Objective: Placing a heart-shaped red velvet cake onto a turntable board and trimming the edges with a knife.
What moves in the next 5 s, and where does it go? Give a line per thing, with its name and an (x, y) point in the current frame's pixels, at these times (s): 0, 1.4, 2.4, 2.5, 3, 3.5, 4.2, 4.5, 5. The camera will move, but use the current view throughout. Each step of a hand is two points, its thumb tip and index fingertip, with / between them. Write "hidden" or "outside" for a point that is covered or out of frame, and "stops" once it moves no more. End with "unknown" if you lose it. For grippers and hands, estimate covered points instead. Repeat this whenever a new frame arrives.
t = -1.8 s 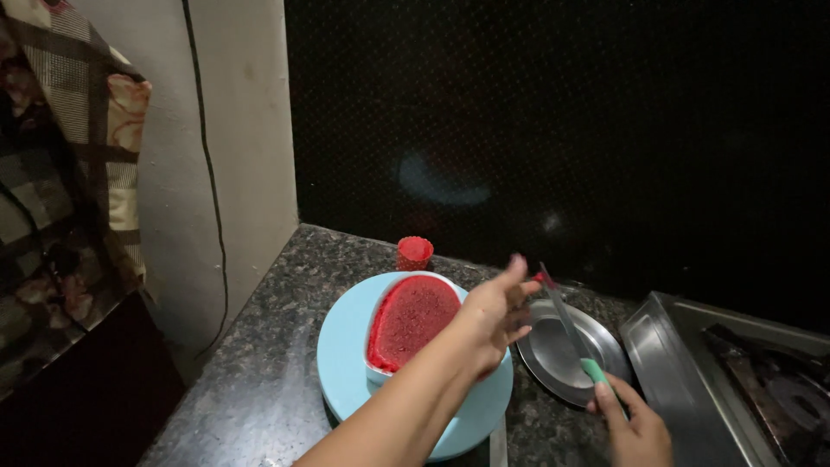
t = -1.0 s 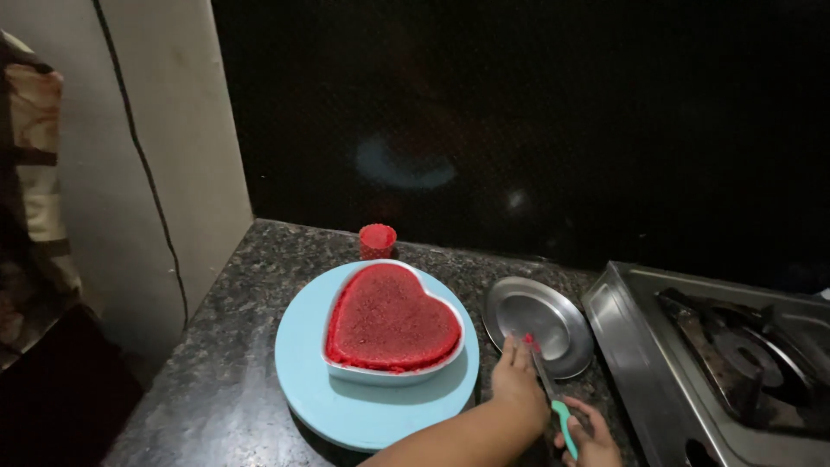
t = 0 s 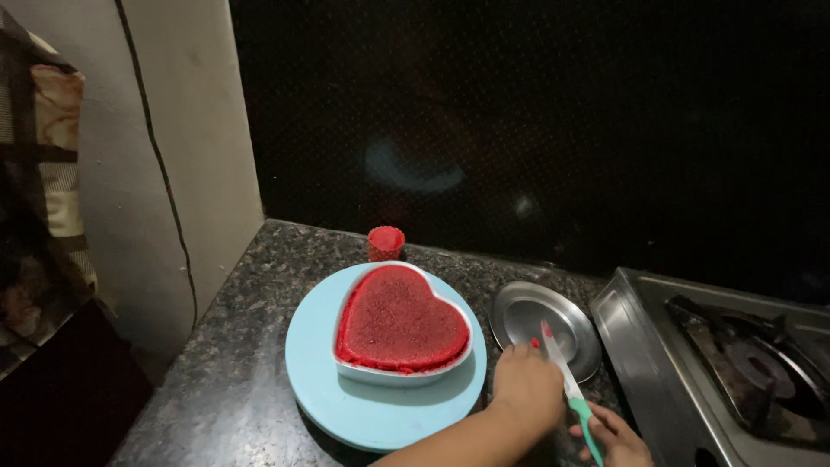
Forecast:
knife with mint green handle: (573, 393) (541, 314) (547, 316) (547, 316) (539, 310) (507, 273) (469, 249) (471, 243) (469, 261)
left hand: (551, 394)/(541, 381) (361, 251)/(344, 238) (419, 309)/(391, 260) (417, 314)/(404, 261) (416, 310)/(416, 280) stops
right hand: (590, 419)/(586, 407) (562, 302)/(539, 307) (573, 313)/(552, 308) (577, 305)/(549, 307) (557, 295)/(542, 299) (515, 256)/(508, 276) (457, 232)/(475, 259) (460, 228)/(478, 259) (454, 242)/(480, 283)

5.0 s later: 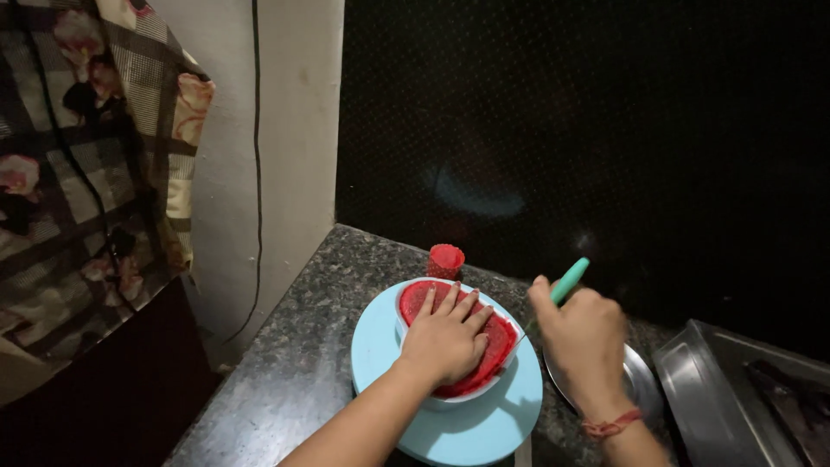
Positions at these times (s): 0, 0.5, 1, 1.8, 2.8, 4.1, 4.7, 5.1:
knife with mint green handle: (551, 298) (544, 324) (533, 328) (523, 336) (550, 353) (531, 361) (527, 360) (524, 349)
left hand: (485, 337)/(486, 306) (485, 336)/(485, 306) (484, 337)/(485, 307) (483, 332)/(479, 301) (473, 308)/(452, 272) (442, 304)/(424, 284) (445, 306)/(425, 285) (448, 309)/(426, 287)
right hand: (539, 278)/(558, 322) (538, 293)/(541, 321) (518, 298)/(525, 333) (500, 305)/(515, 347) (538, 309)/(544, 362) (498, 334)/(523, 388) (491, 342)/(510, 380) (500, 338)/(506, 365)

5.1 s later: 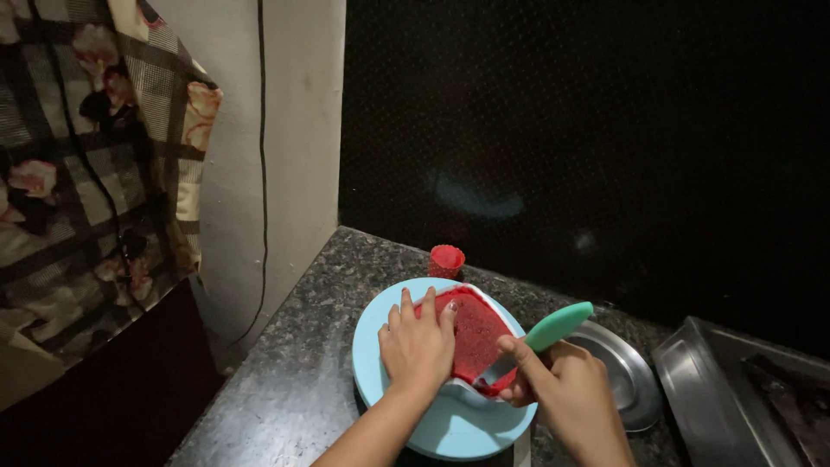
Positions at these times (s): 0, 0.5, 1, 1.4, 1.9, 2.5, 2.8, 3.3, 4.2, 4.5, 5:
knife with mint green handle: (525, 346) (503, 337) (502, 331) (519, 327) (613, 353) (607, 379) (573, 392) (573, 405) (599, 383) (603, 384) (595, 394)
left hand: (450, 309)/(429, 288) (449, 309)/(429, 288) (453, 308)/(432, 288) (453, 308)/(431, 287) (448, 308)/(441, 302) (488, 327)/(494, 353) (519, 354)/(519, 366) (494, 337)/(495, 350) (438, 279)/(438, 295) (488, 335)/(498, 321) (497, 377)/(521, 351)
right hand: (501, 336)/(507, 363) (481, 328)/(492, 359) (479, 333)/(482, 355) (500, 321)/(492, 340) (622, 343)/(598, 334) (623, 379)/(597, 365) (590, 395)/(569, 376) (594, 407)/(571, 388) (666, 403)/(603, 371) (700, 412)/(608, 369) (662, 437)/(617, 392)

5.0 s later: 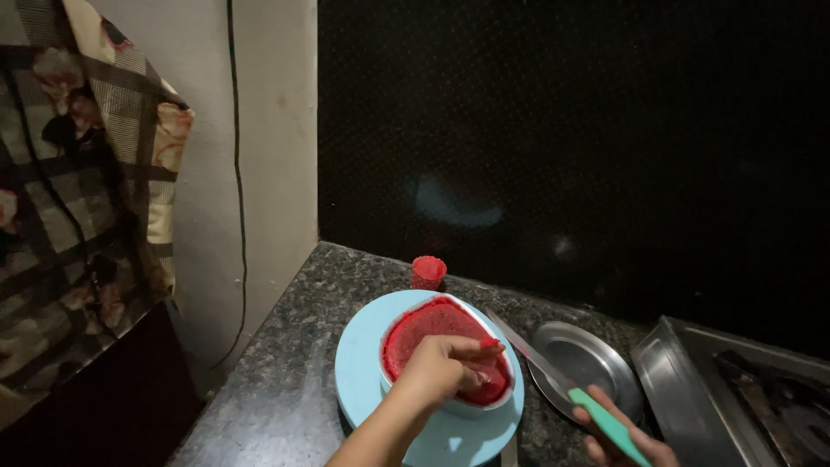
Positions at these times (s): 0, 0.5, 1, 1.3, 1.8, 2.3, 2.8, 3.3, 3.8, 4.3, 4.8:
knife with mint green handle: (575, 394) (544, 395) (551, 394) (538, 397) (530, 402) (534, 400) (519, 409) (606, 418) (607, 451) outside outside
left hand: (475, 383)/(498, 356) (470, 374)/(487, 345) (463, 368)/(485, 346) (461, 370)/(484, 350) (473, 367)/(481, 353) (475, 370)/(488, 356) (470, 374)/(482, 348) (518, 367)/(526, 365) (545, 343)/(545, 379) (539, 360)/(532, 389) (530, 361)/(525, 394)
right hand: (639, 433)/(596, 391) (591, 431)/(570, 401) (596, 421)/(579, 399) (584, 431)/(565, 404) (564, 433)/(561, 411) (575, 435)/(562, 407) (555, 448)/(541, 416) (644, 456)/(620, 436) outside/(627, 463) outside outside

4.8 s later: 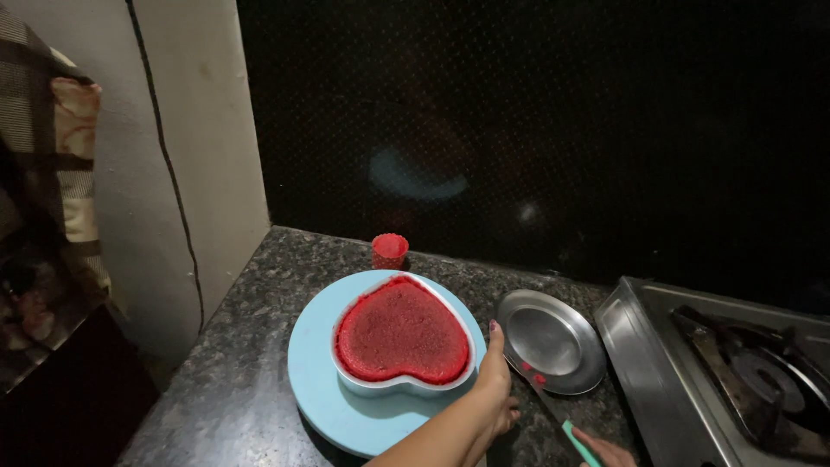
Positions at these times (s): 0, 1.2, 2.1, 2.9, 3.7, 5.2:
knife with mint green handle: (565, 425) (595, 433) (591, 424) stops
left hand: (494, 323)/(493, 355) (496, 335)/(516, 370) (506, 348)/(539, 380) (491, 318)/(528, 344) (474, 294)/(505, 318) (504, 331)/(512, 334)
right hand: (589, 447)/(581, 422) (594, 439)/(610, 428) (537, 374)/(543, 363) (564, 362)/(571, 347) (539, 372)/(539, 356) outside/(499, 443)

